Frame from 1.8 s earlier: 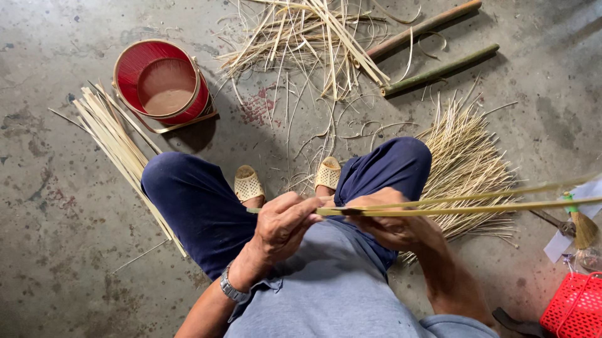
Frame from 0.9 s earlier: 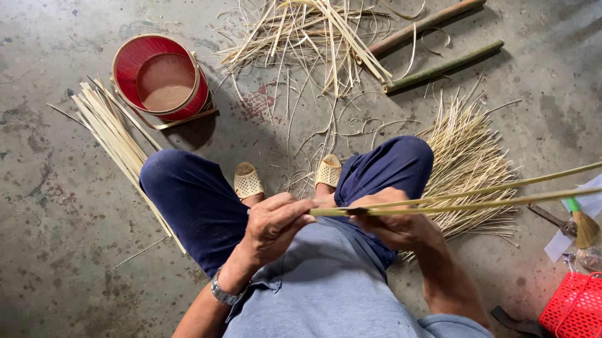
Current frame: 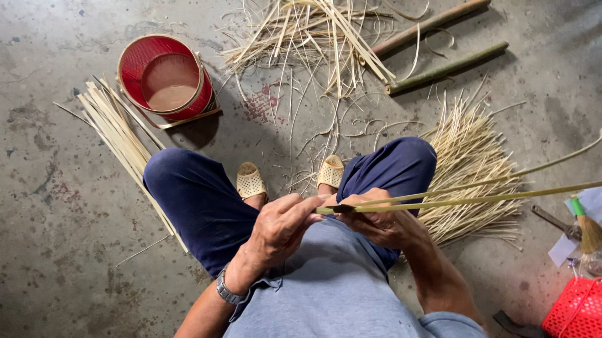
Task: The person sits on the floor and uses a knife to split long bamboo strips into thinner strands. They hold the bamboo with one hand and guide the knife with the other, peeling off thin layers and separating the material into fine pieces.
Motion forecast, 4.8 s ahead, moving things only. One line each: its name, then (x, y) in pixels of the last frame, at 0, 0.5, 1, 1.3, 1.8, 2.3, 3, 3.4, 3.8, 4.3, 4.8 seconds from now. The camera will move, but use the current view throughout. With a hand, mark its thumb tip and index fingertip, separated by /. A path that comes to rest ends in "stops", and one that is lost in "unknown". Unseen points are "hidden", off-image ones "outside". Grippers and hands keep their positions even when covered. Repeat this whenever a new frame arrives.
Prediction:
knife with dark blade and wooden handle: (346, 209) (350, 201) (335, 210) (330, 206) (325, 203) (322, 195) (319, 198) (357, 197) (358, 186) (348, 179) (353, 188)
long thin bamboo strip: (447, 200) (440, 181) (439, 151) (394, 125) (370, 106) (345, 113) (337, 114) (312, 140) (299, 107) (305, 141) (268, 123)
left hand: (321, 218)/(322, 196) (310, 214)/(311, 188) (304, 199)/(321, 178) (356, 194)/(365, 187) (337, 166)/(344, 176) (328, 156)/(335, 165) (321, 147)/(329, 156) (304, 128)/(317, 130) (312, 135)/(321, 137) (305, 138)/(312, 138) (280, 133)/(287, 129)
right hand: (340, 219)/(342, 215) (344, 214)/(337, 207) (339, 221)/(322, 210) (333, 216)/(319, 205) (330, 209)/(329, 217) (325, 204)/(328, 215) (318, 203)/(316, 212) (338, 186)/(332, 197) (333, 168)/(327, 163) (328, 159)/(328, 163) (322, 160)/(321, 159)

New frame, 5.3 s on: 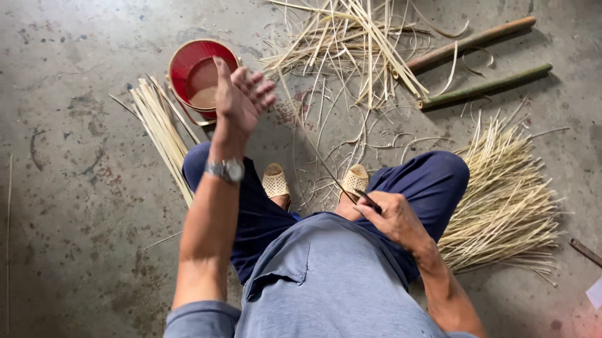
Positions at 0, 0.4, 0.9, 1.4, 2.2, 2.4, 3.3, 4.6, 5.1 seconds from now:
knife with dark blade and wooden handle: (373, 206) (406, 230) (413, 215) (416, 233) (384, 250) (385, 250) (375, 272) (385, 254) (382, 254)
long thin bamboo strip: (306, 136) (260, 140) (360, 156) (374, 223) (370, 230) (372, 231) (326, 206) (372, 231) (374, 234)
left hand: (215, 64)/(248, 69) (188, 43)/(206, 54) (341, 152)/(347, 141) (369, 241)/(377, 221) (366, 249)/(370, 230) (367, 248)/(370, 230) (367, 260)/(370, 241) (368, 248)/(372, 233) (369, 253)/(372, 235)
right hand: (358, 205)/(363, 203) (366, 223)/(364, 218) (416, 183)/(399, 179) (405, 243)/(396, 221) (385, 264)/(375, 241) (385, 263)/(376, 241) (387, 272)/(376, 242) (384, 265)/(375, 241) (390, 265)/(382, 245)

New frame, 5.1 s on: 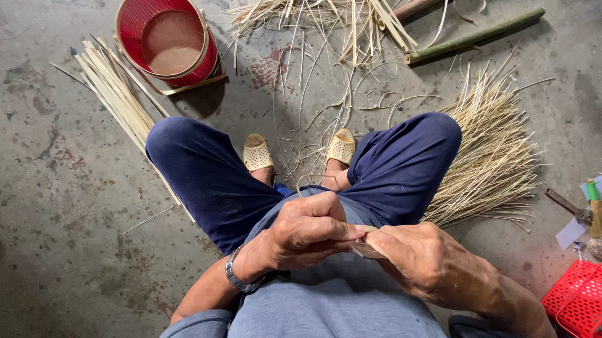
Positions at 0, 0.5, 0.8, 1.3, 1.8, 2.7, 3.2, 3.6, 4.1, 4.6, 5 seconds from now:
knife with dark blade and wooden handle: (371, 250) (388, 239) (377, 239) (389, 226) (373, 225) (366, 213) (414, 204) (399, 196) (430, 210) (506, 233) (374, 172)
long thin bamboo strip: (362, 229) (352, 224) (360, 228) (347, 211) (356, 218) (350, 208) (346, 178) (355, 182) (369, 214) (182, 303) (320, 160)
left hand: (357, 251)/(360, 233) (347, 231)/(349, 213) (354, 234)/(355, 216) (335, 217)/(337, 200) (347, 223)/(351, 209) (345, 215)/(349, 202) (347, 186)/(347, 177) (356, 188)/(356, 182) (382, 233)/(378, 221) (371, 265)/(384, 272) (321, 163)/(317, 168)
right hand: (379, 260)/(370, 240) (379, 248)/(374, 232) (370, 245)/(364, 230) (377, 233)/(369, 218) (363, 234)/(357, 221) (363, 228)/(356, 218) (397, 192)/(390, 177) (374, 183)/(370, 176) (387, 211)/(380, 198) (429, 251)/(418, 226) (350, 160)/(343, 160)

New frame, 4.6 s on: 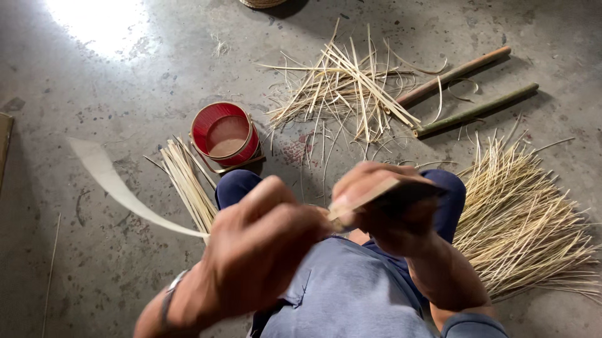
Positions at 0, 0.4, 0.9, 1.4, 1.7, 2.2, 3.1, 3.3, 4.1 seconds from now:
knife with dark blade and wooden handle: (400, 199) (352, 197) (352, 191) (360, 190) (346, 195) (355, 192) (351, 187) (336, 197) (352, 186)
long thin bamboo strip: (202, 235) (309, 192) (303, 191) (293, 190) (313, 184) (284, 185) (272, 180) (298, 177) (268, 171)
left hand: (316, 228)/(314, 222) (308, 193)/(307, 198) (299, 188)/(301, 185) (292, 189)/(292, 185) (310, 188)/(304, 178) (286, 188)/(290, 190) (275, 188)/(280, 191) (295, 183)/(292, 183) (279, 185)/(285, 182)
right hand: (352, 216)/(348, 205) (330, 189)/(328, 192) (339, 173)/(337, 175) (353, 161)/(352, 163) (330, 181)/(325, 177) (343, 165)/(338, 168) (346, 157)/(340, 159) (320, 179)/(313, 175) (342, 156)/(340, 157)

